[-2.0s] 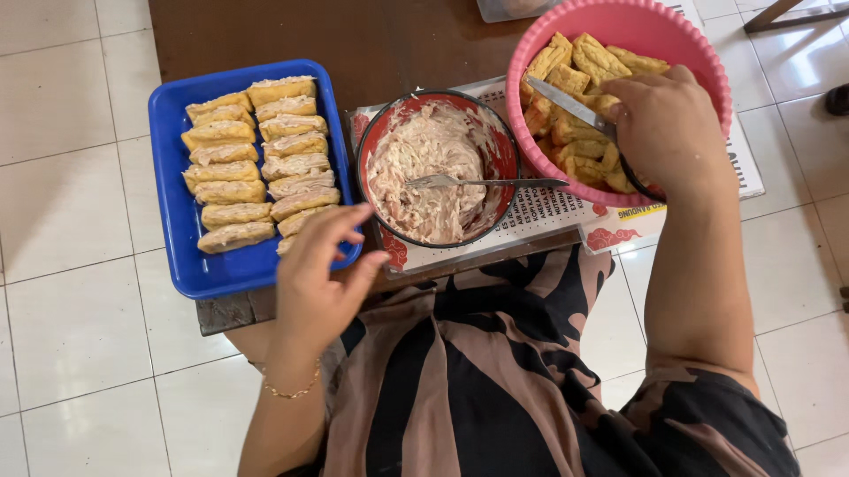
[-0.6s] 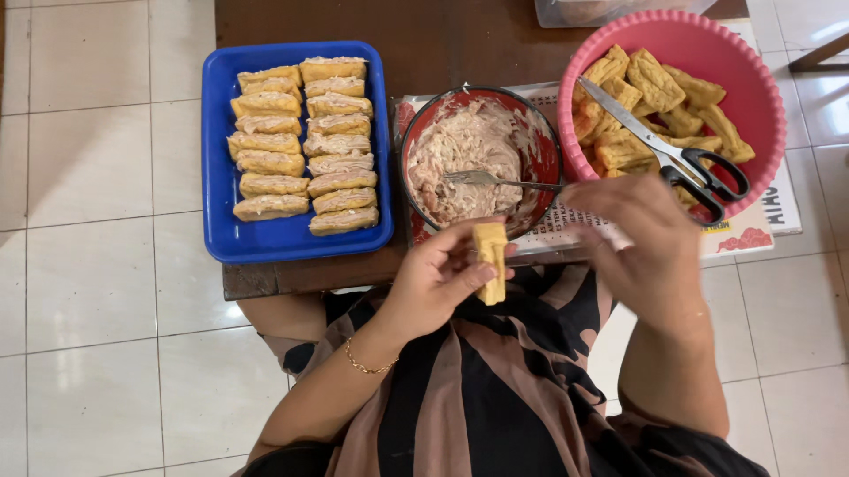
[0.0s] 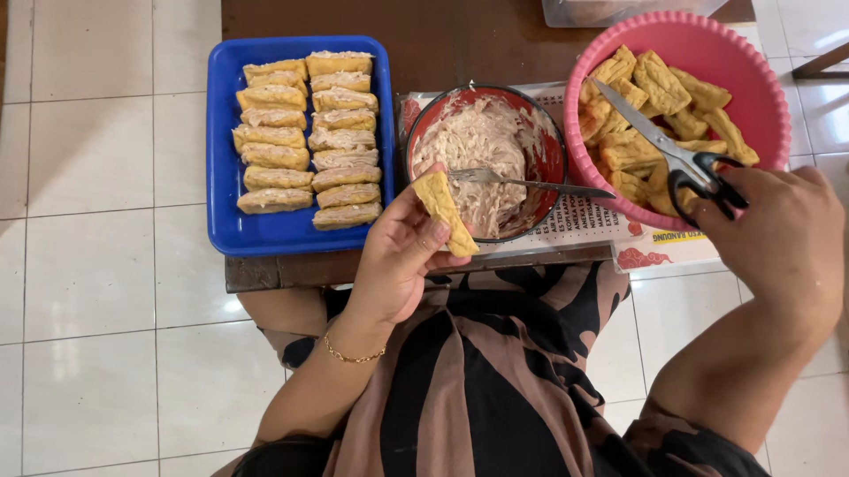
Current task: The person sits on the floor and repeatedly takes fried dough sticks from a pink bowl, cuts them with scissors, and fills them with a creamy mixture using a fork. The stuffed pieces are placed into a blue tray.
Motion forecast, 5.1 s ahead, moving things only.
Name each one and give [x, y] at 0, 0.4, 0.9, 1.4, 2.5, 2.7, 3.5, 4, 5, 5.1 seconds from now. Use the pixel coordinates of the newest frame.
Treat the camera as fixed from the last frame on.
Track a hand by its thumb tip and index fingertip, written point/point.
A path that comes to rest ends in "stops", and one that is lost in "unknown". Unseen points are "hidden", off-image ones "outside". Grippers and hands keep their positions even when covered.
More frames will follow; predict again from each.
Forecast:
black-handled scissors: [674, 156] [569, 256] [510, 288] [500, 288] [502, 290] [498, 290] [506, 294] [673, 148] stops
fried dough stick: [446, 213] [412, 191] [384, 191] [406, 201] [416, 204] [432, 212] [431, 218] [417, 213] [430, 219] [417, 214]
left hand: [448, 225]/[432, 166] [407, 203]/[385, 148] [388, 208]/[357, 154] [404, 215]/[374, 157] [423, 225]/[395, 168] [435, 234]/[411, 174] [429, 234]/[407, 181] [415, 216]/[404, 169] [429, 221]/[430, 173] [417, 216]/[413, 167]
right hand: [699, 204]/[725, 177] [566, 315]/[573, 298] [538, 343]/[551, 335] [512, 344]/[529, 330] [510, 348]/[529, 342] [499, 347]/[520, 339] [506, 341]/[533, 328] [681, 195]/[709, 168] [523, 194]/[529, 171] [540, 188]/[546, 174]

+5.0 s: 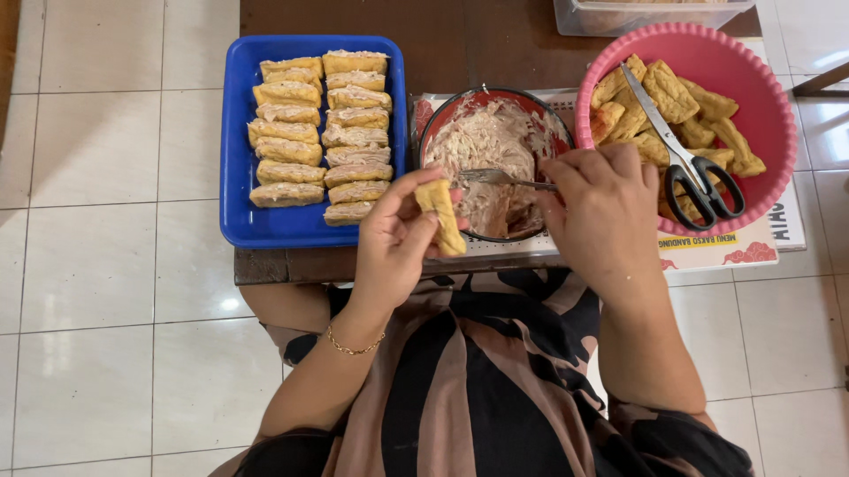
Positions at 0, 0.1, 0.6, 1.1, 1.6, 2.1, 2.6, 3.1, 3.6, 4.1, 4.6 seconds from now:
metal fork: [535, 184] [536, 184] [504, 184] [511, 225] [554, 212] [525, 205] [526, 209] [542, 206] [551, 211] [532, 200] [585, 203]
fried dough stick: [440, 217] [428, 212] [411, 206] [410, 212] [430, 191] [456, 179] [458, 174] [448, 176] [458, 178] [453, 175] [430, 167]
left hand: [440, 219]/[442, 171] [428, 214]/[425, 165] [419, 212]/[388, 167] [418, 221]/[379, 178] [434, 201]/[407, 153] [448, 197]/[421, 146] [450, 183]/[420, 153] [434, 183]/[407, 162] [437, 188]/[408, 165] [438, 190]/[407, 168] [415, 183]/[380, 162]
right hand: [532, 195]/[538, 173] [548, 191]/[554, 176] [535, 199]/[516, 190] [522, 236]/[509, 224] [564, 220]/[548, 206] [553, 219]/[533, 204] [557, 226]/[533, 214] [574, 217]/[549, 206] [572, 219]/[555, 213] [571, 212]/[547, 211] [622, 211]/[596, 206]

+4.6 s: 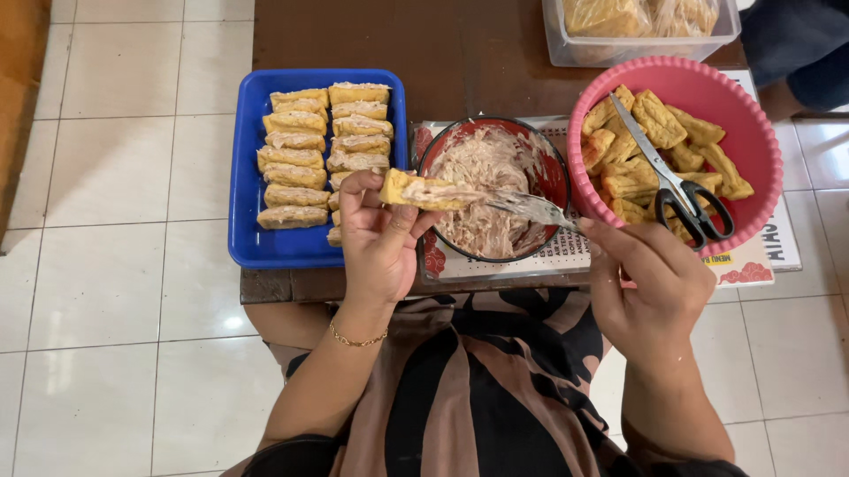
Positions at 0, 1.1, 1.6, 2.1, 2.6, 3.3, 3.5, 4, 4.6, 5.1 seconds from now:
metal fork: [573, 227] [558, 212] [575, 204] [562, 225] [558, 216] [572, 215] [544, 225] [544, 222] [582, 180] [581, 199]
fried dough stick: [427, 192] [471, 258] [469, 221] [429, 194] [430, 193] [430, 199] [427, 202] [454, 272] [425, 256] [399, 246]
left hand: [413, 206]/[380, 187] [468, 244]/[483, 215] [450, 227]/[447, 189] [412, 204]/[388, 183] [415, 205]/[387, 184] [415, 216]/[384, 192] [413, 219]/[386, 189] [457, 256]/[476, 232] [415, 247]/[423, 215] [377, 260]/[357, 229]
right hand: [608, 234]/[583, 229] [598, 187]/[570, 208] [591, 207]/[577, 205] [580, 229]/[567, 225] [580, 220]/[562, 214] [589, 217]/[581, 212] [572, 222]/[553, 220] [580, 199]/[551, 219] [614, 169]/[594, 186] [450, 273]/[480, 237]

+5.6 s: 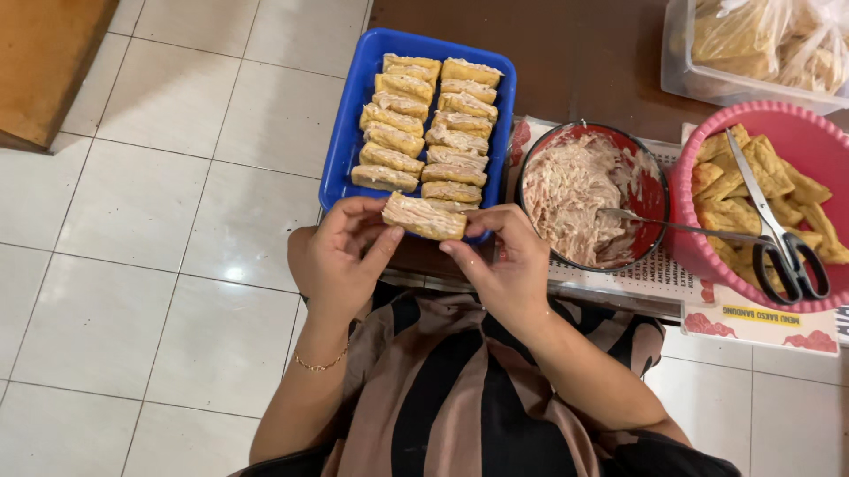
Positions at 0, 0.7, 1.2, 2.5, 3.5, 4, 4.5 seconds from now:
black-handled scissors: [771, 227] [771, 227] [771, 227] [771, 227] [771, 227] [771, 227] [788, 228]
metal fork: [674, 225] [674, 225] [674, 225] [674, 225] [670, 222] [697, 221] [674, 238]
fried dough stick: [424, 217] [385, 198] [389, 192] stops
fried dough stick: [769, 166] [769, 166] [769, 166] [796, 166] [565, 238] [537, 224] [548, 227]
left hand: [402, 231]/[380, 209] [358, 205]/[353, 202] [391, 222]/[358, 186] [603, 308]/[609, 283] [563, 245]/[564, 222] [541, 226]/[533, 199] [551, 227]/[547, 181]
right hand: [444, 241]/[474, 236] [414, 210]/[421, 208] [444, 225]/[457, 214] [801, 206]/[774, 190] [683, 243]/[689, 222] [744, 269]/[741, 273] [804, 273]/[814, 293]

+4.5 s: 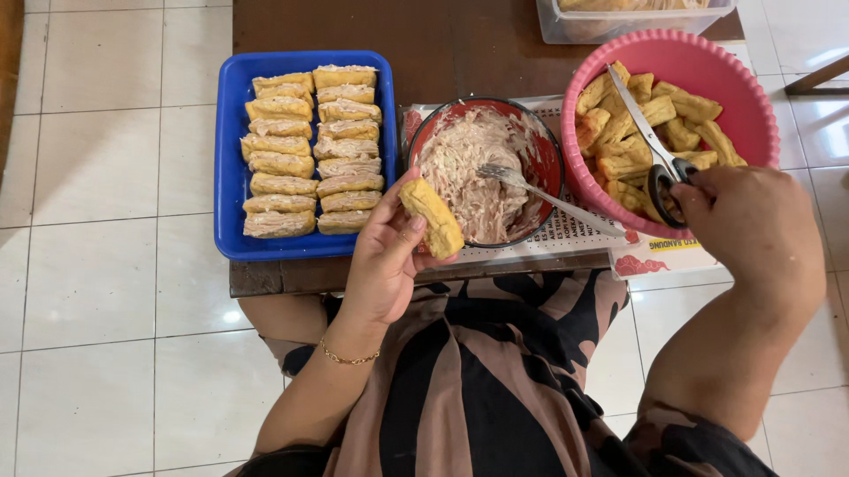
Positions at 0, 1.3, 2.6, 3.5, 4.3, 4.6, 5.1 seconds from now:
black-handled scissors: [662, 156] [505, 301] [585, 281] [663, 168] stops
metal fork: [550, 200] [550, 200] [550, 200] [554, 182] [497, 219] [485, 206] [527, 219]
fried dough stick: [431, 219] [370, 205] [390, 211] [391, 228] [403, 237] [404, 236] [394, 230]
left hand: [422, 221]/[414, 174] [363, 211]/[333, 167] [387, 221]/[377, 175] [394, 224]/[383, 173] [403, 230]/[390, 193] [404, 230]/[391, 192] [396, 226]/[374, 183]
right hand: [686, 196]/[702, 212] [523, 348]/[519, 347] [568, 301]/[596, 295] [572, 197]/[567, 185] [502, 227]/[499, 220] [496, 210]/[492, 214] [533, 224]/[523, 217]

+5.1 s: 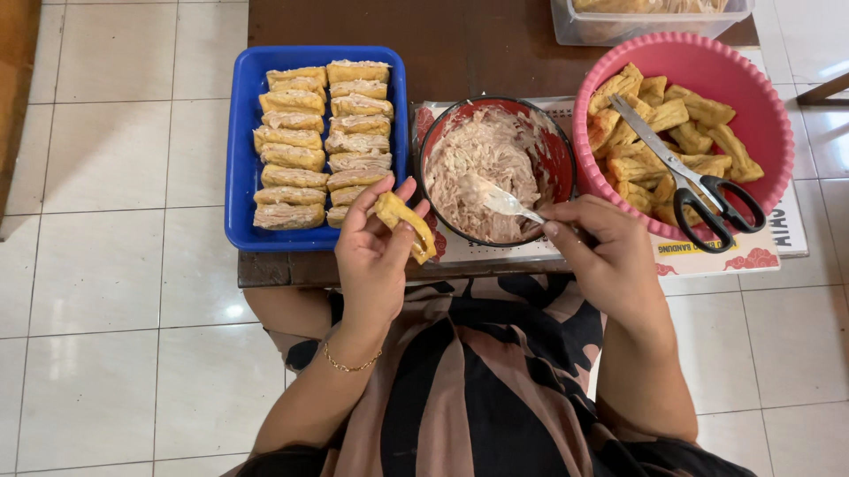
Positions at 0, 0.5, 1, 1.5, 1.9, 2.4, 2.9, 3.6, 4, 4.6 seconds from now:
metal fork: [540, 219] [500, 230] [485, 231] [507, 227] [514, 209] [550, 225] [506, 228] [559, 233] [548, 255] [558, 212]
fried dough stick: [406, 225] [423, 221] [396, 204] [381, 192] [399, 209] [397, 203] [425, 210] [413, 204] [444, 240] [453, 231]
left hand: [408, 222]/[388, 178] [428, 232]/[401, 172] [388, 208]/[374, 166] [372, 197]/[349, 172] [384, 211]/[366, 179] [389, 211]/[369, 179] [419, 217]/[395, 193] [403, 212]/[391, 175] [439, 220]/[459, 195] [443, 226]/[445, 186]
right hand: [545, 224]/[535, 217] [514, 235]/[504, 229] [527, 243]/[492, 232] [541, 237]/[521, 230] [530, 219]/[520, 218] [557, 232]/[545, 224] [540, 234]/[522, 233] [591, 236]/[568, 233] [593, 240]/[571, 251] [594, 211]/[577, 210]

